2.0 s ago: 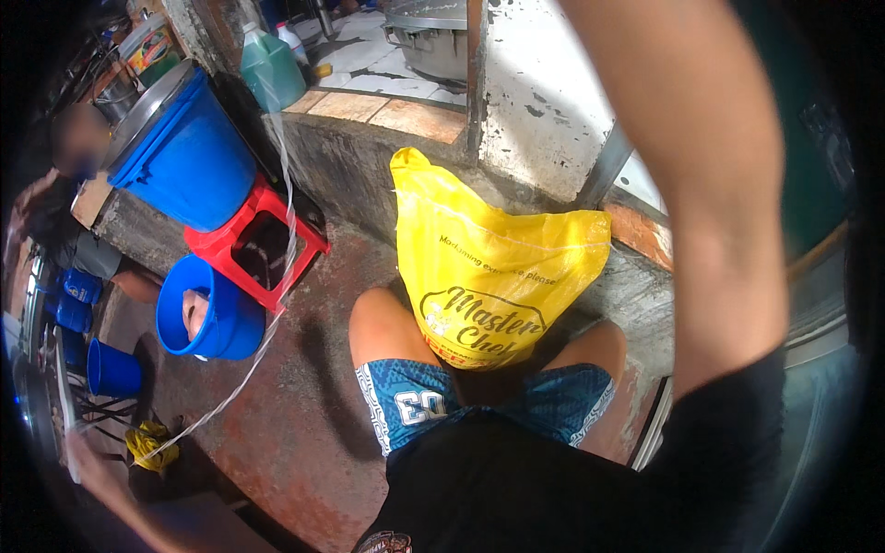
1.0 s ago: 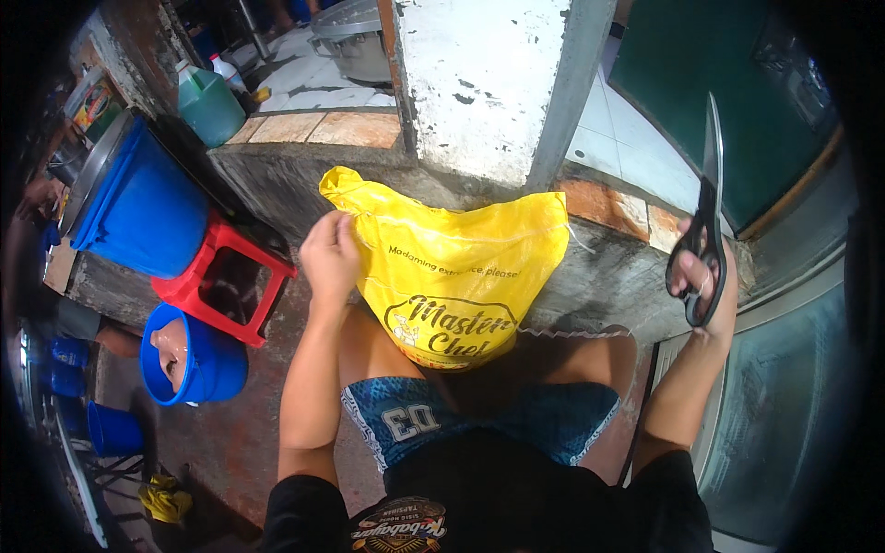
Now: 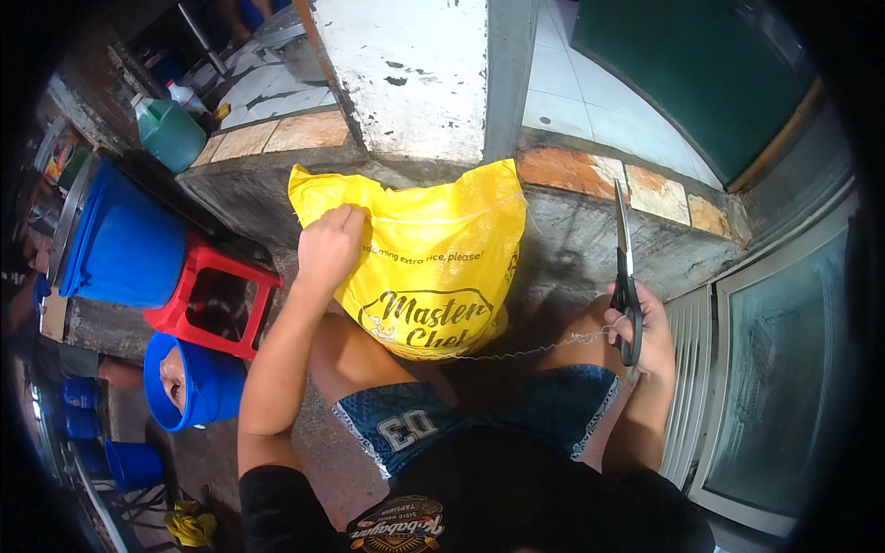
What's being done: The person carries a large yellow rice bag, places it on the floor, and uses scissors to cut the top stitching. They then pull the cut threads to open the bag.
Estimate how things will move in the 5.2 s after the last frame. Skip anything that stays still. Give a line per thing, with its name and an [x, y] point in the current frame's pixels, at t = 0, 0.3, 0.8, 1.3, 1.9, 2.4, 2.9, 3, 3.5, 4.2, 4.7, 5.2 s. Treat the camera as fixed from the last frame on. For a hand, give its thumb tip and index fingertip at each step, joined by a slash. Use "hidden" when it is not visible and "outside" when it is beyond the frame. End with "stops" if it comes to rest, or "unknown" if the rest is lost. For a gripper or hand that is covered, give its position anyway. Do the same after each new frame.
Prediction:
yellow rice bag: [418, 265] [411, 260] [423, 256] [415, 259] [415, 259] [425, 249] [402, 243] stops
black-handled scissors: [625, 279] [621, 278] [629, 270] [645, 273] [643, 322] [368, 277] [386, 267] [383, 263] [371, 195] [458, 251] [395, 283] [396, 276]
crinkled white thread: [532, 351] [532, 341] [562, 320] [570, 321] hidden hidden hidden hidden hidden hidden hidden hidden
left hand: [355, 222]/[360, 212] [323, 209]/[320, 203] [327, 211]/[329, 204] [566, 301]/[566, 298] [558, 312]/[566, 282] [319, 195]/[333, 190] [325, 185]/[341, 190] [326, 184]/[343, 190] [310, 189]/[311, 187] [320, 217]/[314, 216] [327, 217]/[321, 218] [327, 217]/[321, 217]
right hand: [609, 316]/[610, 287] [602, 315]/[605, 287] [610, 298]/[618, 279] [631, 310]/[640, 274] [629, 368]/[622, 327] [397, 304]/[370, 302] [406, 296]/[383, 291] [398, 297]/[382, 285] [376, 277]/[366, 202] [465, 321]/[441, 265] [404, 319]/[390, 298] [398, 316]/[390, 293]

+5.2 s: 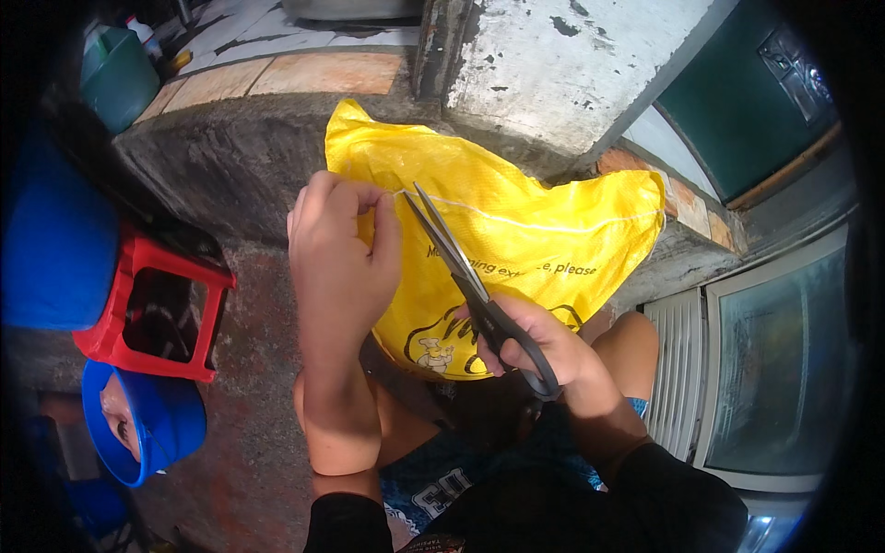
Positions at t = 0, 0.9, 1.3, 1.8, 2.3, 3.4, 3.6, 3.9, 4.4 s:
black-handled scissors: [476, 294] [489, 303] [515, 306] [479, 282] [456, 261] [516, 280] [517, 283] [517, 288] [518, 294]
left hand: [380, 202]/[370, 202] [402, 213]/[389, 207] [402, 203]/[393, 204] [397, 214]/[389, 213] [389, 212]/[381, 211] [383, 246]/[380, 231] [400, 216]/[391, 203] [398, 211]/[391, 206] [400, 221]/[388, 218]
right hand: [491, 352]/[459, 317] [532, 355]/[474, 330] [539, 360]/[500, 326] [500, 324]/[465, 305] [480, 302]/[448, 295] [565, 348]/[496, 306] [562, 351]/[498, 311] [552, 353]/[500, 316] [536, 357]/[499, 318]

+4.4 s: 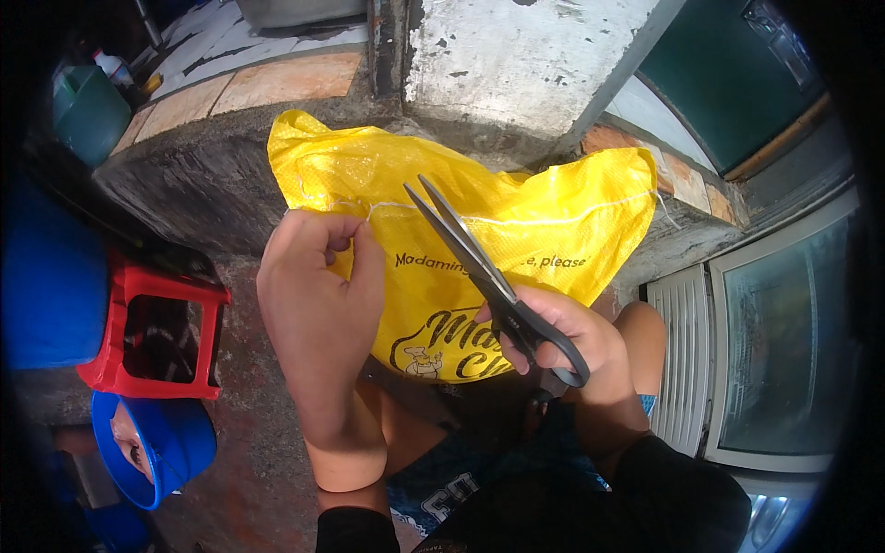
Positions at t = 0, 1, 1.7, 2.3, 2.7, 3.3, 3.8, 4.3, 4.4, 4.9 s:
black-handled scissors: [501, 296] [473, 304] [466, 299] [487, 296] [482, 293] [465, 301] [436, 281] [520, 265] [518, 270] [506, 289]
left hand: [363, 231]/[350, 229] [353, 223]/[343, 215] [357, 217]/[350, 214] [356, 225]/[346, 219] [370, 217]/[361, 208] [360, 216]/[352, 213] [359, 216]/[350, 209] [364, 220]/[350, 214] [361, 215]/[349, 213] [366, 215]/[355, 206]
right hand: [524, 362]/[482, 322] [501, 358]/[463, 330] [492, 363]/[458, 326] [514, 368]/[470, 322] [510, 362]/[470, 323] [488, 367]/[455, 318] [456, 359]/[422, 285] [576, 347]/[490, 294] [572, 352]/[491, 300] [526, 363]/[486, 318]

